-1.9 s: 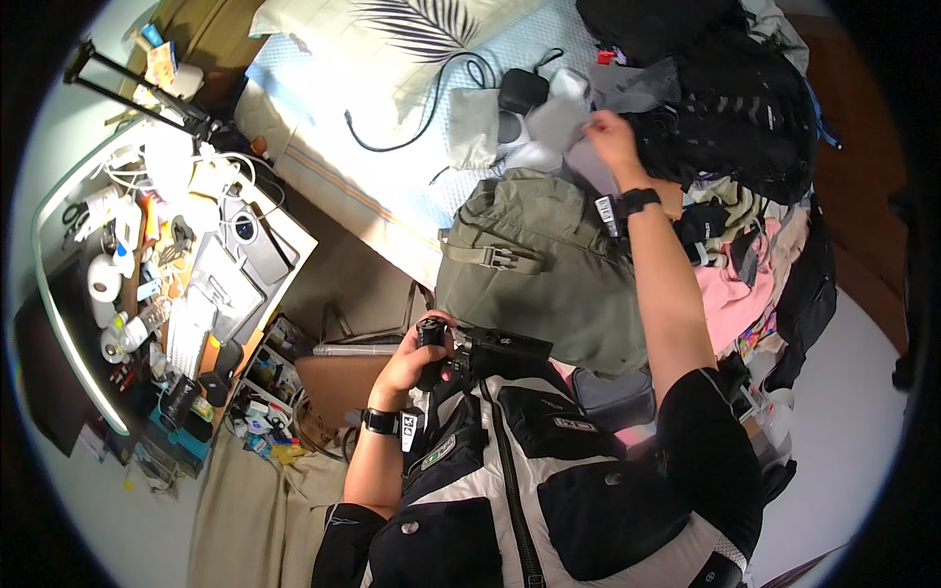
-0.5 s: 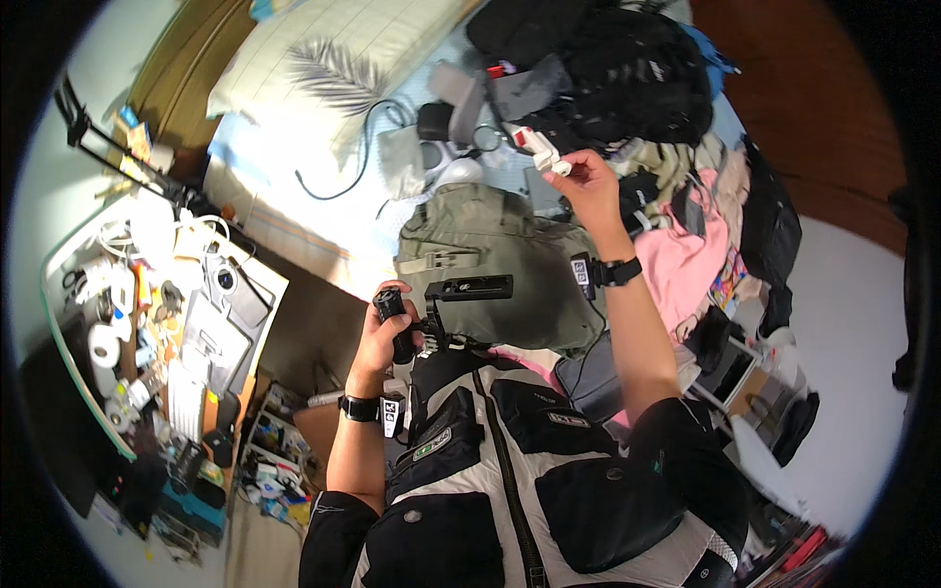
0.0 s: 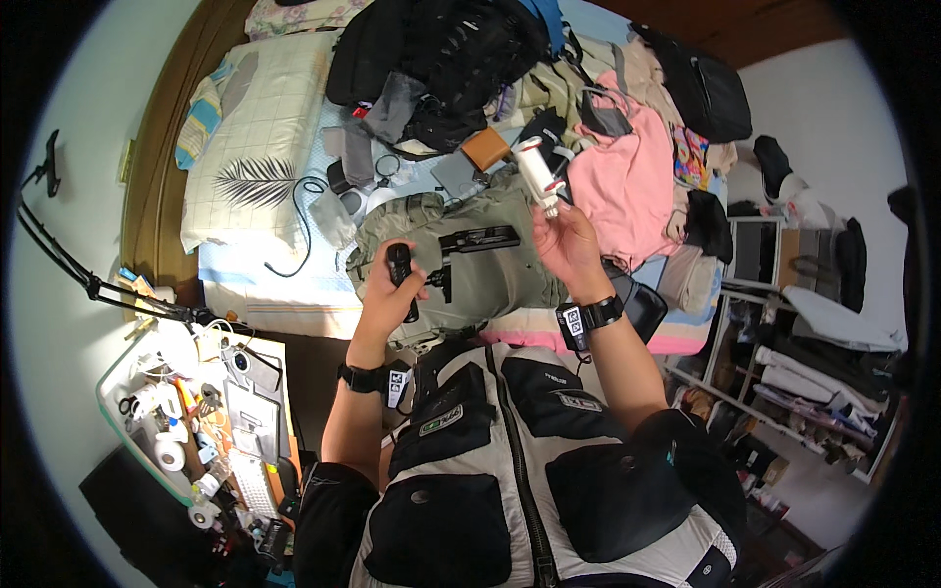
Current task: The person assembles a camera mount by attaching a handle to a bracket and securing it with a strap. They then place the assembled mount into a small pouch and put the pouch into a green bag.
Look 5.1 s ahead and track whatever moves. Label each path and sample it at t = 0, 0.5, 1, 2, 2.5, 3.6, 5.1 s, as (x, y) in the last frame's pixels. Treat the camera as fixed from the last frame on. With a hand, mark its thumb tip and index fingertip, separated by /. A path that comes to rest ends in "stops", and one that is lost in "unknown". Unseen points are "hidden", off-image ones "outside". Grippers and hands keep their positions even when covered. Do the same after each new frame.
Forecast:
black camera handle with L-bracket: (437, 268) (442, 302) (429, 299) (583, 344) (618, 336) (599, 364) (601, 363)
white phone clamp: (538, 175) (541, 234) (539, 320) (631, 185) stops
beige fabric pouch: (688, 279) (688, 279) (688, 279) (688, 276) (701, 285) (799, 306) (799, 306)
black quilted cloth: (709, 225) (709, 225) (709, 225) (709, 225) (709, 225) (764, 189) (693, 157)
open gray zip case: (632, 306) (632, 306) (632, 306) (632, 306) (632, 306) (632, 306) (668, 271)
left hand: (421, 274)/(411, 246) (399, 282)/(415, 276) (395, 281)/(406, 283) (580, 328)/(570, 327) (619, 326)/(608, 324) (593, 363)/(583, 358) (594, 357)/(584, 356)
right hand: (562, 203)/(547, 196) (563, 251)/(555, 255) (564, 329)/(560, 333) (676, 290)/(692, 273) (701, 274)/(712, 261) (808, 188)/(804, 180) (704, 266)/(705, 265)

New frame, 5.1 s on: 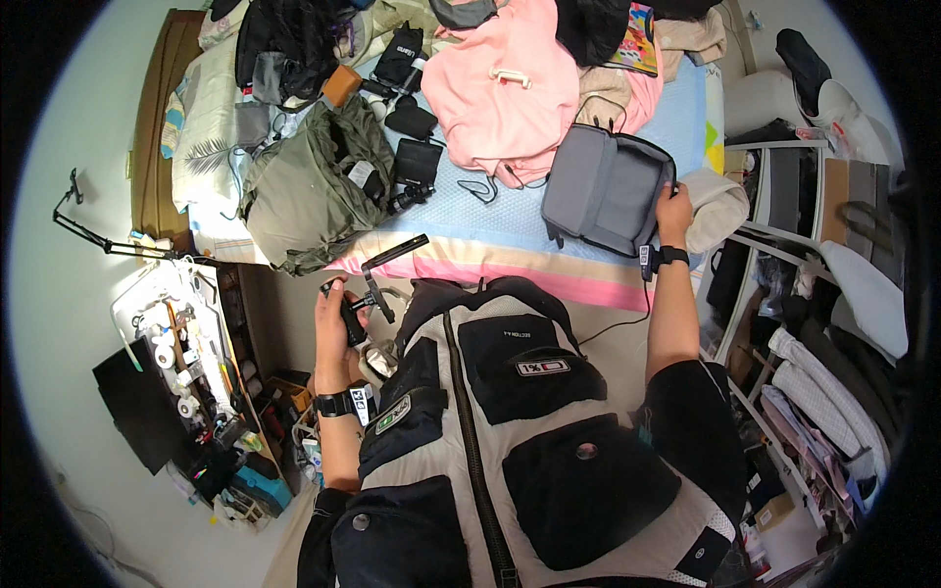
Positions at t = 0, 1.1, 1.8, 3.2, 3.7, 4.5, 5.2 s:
black camera handle with L-bracket: (370, 291) (367, 295) (410, 257) (481, 208) (485, 207) (488, 203) (501, 210)
black and red phone clamp: hidden (520, 247) (474, 234) (490, 235) (499, 227) (504, 219) (517, 229)
left hand: (336, 280)/(346, 280) (336, 281)/(346, 281) (403, 272)/(393, 245) (318, 220)/(321, 204) (328, 227)/(331, 203) (342, 209)/(345, 193) (343, 209)/(346, 195)
right hand: (669, 185)/(677, 185) (520, 259)/(515, 245) (460, 249)/(466, 246) (483, 246)/(494, 237) (491, 240)/(505, 233) (493, 233)/(506, 229) (504, 241)/(513, 241)

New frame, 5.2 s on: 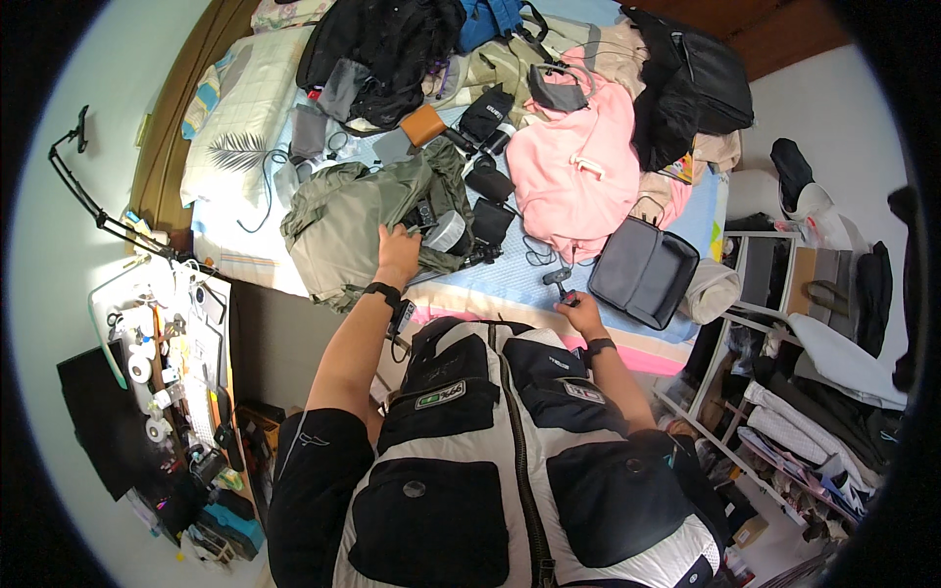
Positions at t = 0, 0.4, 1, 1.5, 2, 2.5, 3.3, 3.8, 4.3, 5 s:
black camera handle with L-bracket: (559, 281) (560, 262) (581, 213) (579, 204) stops
black and red phone clamp: (569, 298) (577, 280) (607, 241) (611, 176) (579, 107) (632, 149) (561, 253) (613, 252) (631, 281) (580, 277)
dark gray drawstring pouch: (556, 93) (556, 93) (556, 93) (556, 93) (552, 91) (589, 130) (514, 214) (511, 277) (515, 303) (537, 272)
left hand: (411, 254)/(414, 240) (411, 255)/(413, 240) (407, 265)/(411, 242) (408, 265)/(412, 247) (407, 267)/(410, 251) (501, 216)/(488, 202) (507, 266)/(516, 264) (444, 311)/(456, 307) (420, 303)/(424, 305) (487, 297)/(485, 226)
right hand: (556, 307)/(563, 308) (558, 283)/(565, 286) (610, 219)/(605, 227) (600, 178)/(599, 184) (568, 111)/(570, 111) (629, 152)/(621, 148) (564, 207)/(533, 217) (613, 261)/(604, 242) (610, 304)/(617, 258) (579, 238)/(562, 228)

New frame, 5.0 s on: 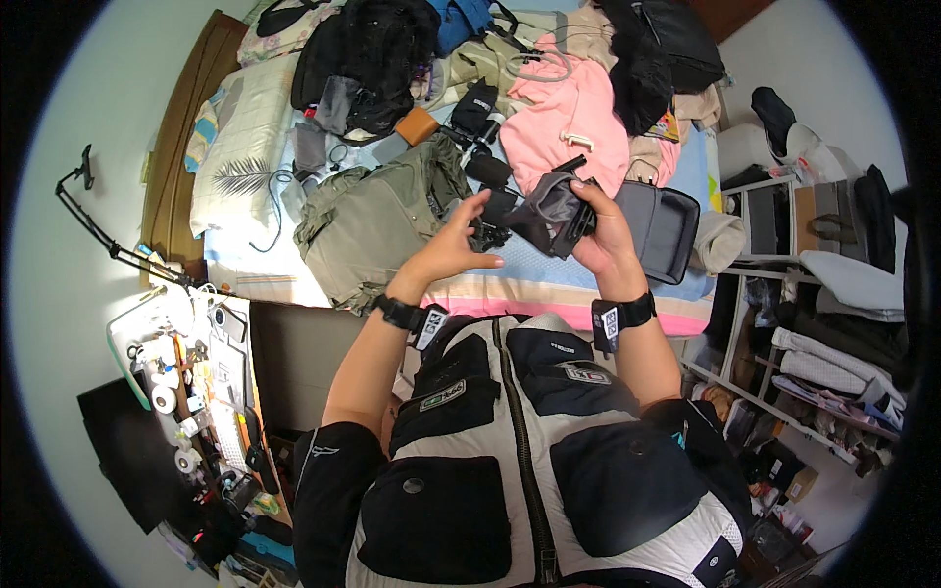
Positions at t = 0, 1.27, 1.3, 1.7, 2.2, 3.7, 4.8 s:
black camera handle with L-bracket: (572, 168) (572, 168) (572, 168) (572, 168) (572, 168) (572, 168) (568, 199)
black and red phone clamp: (584, 220) (556, 247) (553, 249) (559, 247) (582, 242) (519, 257) hidden
dark gray drawstring pouch: (541, 215) (518, 205) (515, 207) (502, 228) (533, 256) (526, 252) (539, 218)
left hand: (500, 261)/(488, 196) (504, 219)/(503, 221) (508, 219)/(507, 225) (496, 231)/(494, 234) (525, 245)/(518, 250) (512, 254)/(517, 246) (525, 187)/(518, 185)
right hand: (575, 184)/(558, 178) (561, 205)/(556, 202) (552, 210)/(548, 205) (583, 212)/(565, 214) (582, 244)/(562, 228) (574, 226)/(574, 220) (600, 227)/(599, 228)

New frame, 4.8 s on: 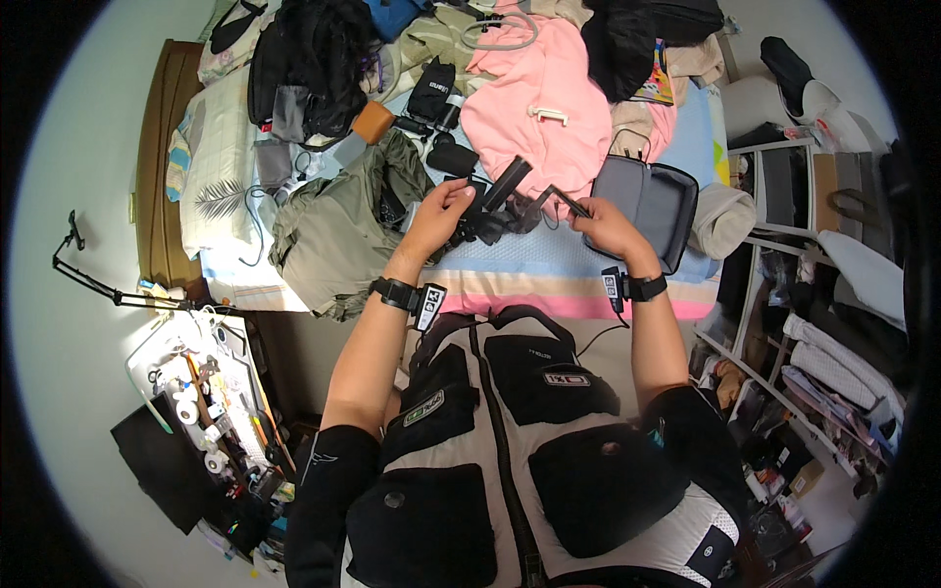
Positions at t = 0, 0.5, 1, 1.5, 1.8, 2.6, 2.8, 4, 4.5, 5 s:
black camera handle with L-bracket: (529, 194) (479, 239) (444, 268) (450, 334) (437, 401) (459, 329) (450, 308) (445, 316) (432, 267) (394, 266)
left hand: (473, 191)/(470, 185) (445, 219)/(465, 224) (413, 308)/(409, 260) (413, 349)/(382, 321) (412, 380)/(377, 382) (417, 355)/(389, 308) (395, 349)/(397, 283) (425, 356)/(395, 295) (368, 254)/(403, 249) (354, 247)/(391, 264)
right hand: (569, 224)/(571, 222) (569, 238)/(556, 204) (541, 275)/(530, 198) (424, 351)/(432, 313) (414, 386)/(426, 358) (421, 366)/(415, 303) (421, 341)/(443, 328) (478, 383)/(439, 317) (393, 313)/(390, 271) (384, 370)/(388, 325)

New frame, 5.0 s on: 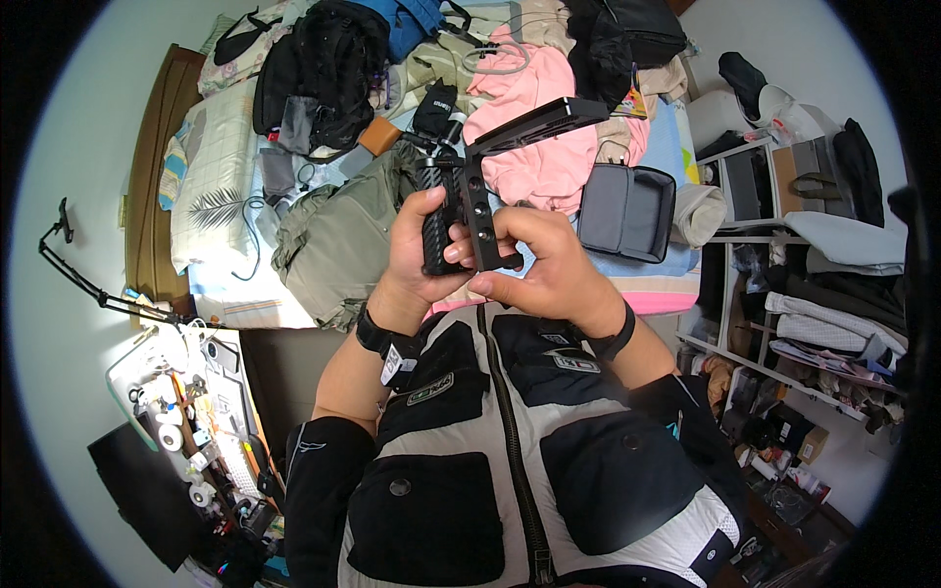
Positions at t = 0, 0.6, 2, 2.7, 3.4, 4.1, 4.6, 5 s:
black camera handle with L-bracket: (475, 198) (462, 207) (499, 213) (508, 219) (512, 209) (511, 214) (512, 216) (501, 209)
left hand: (435, 184)/(465, 203) (420, 195)/(462, 211) (466, 227)/(456, 208) (478, 226)/(468, 211) (467, 198)/(480, 201) (464, 201)/(478, 206) (473, 208)/(480, 210) (454, 196)/(472, 204)
right hand: (473, 288)/(474, 246) (472, 317)/(491, 276) (603, 196)/(559, 162) (637, 190)/(573, 168) (510, 214)/(500, 190) (528, 201)/(504, 203) (520, 204)/(507, 213) (510, 233)/(491, 202)

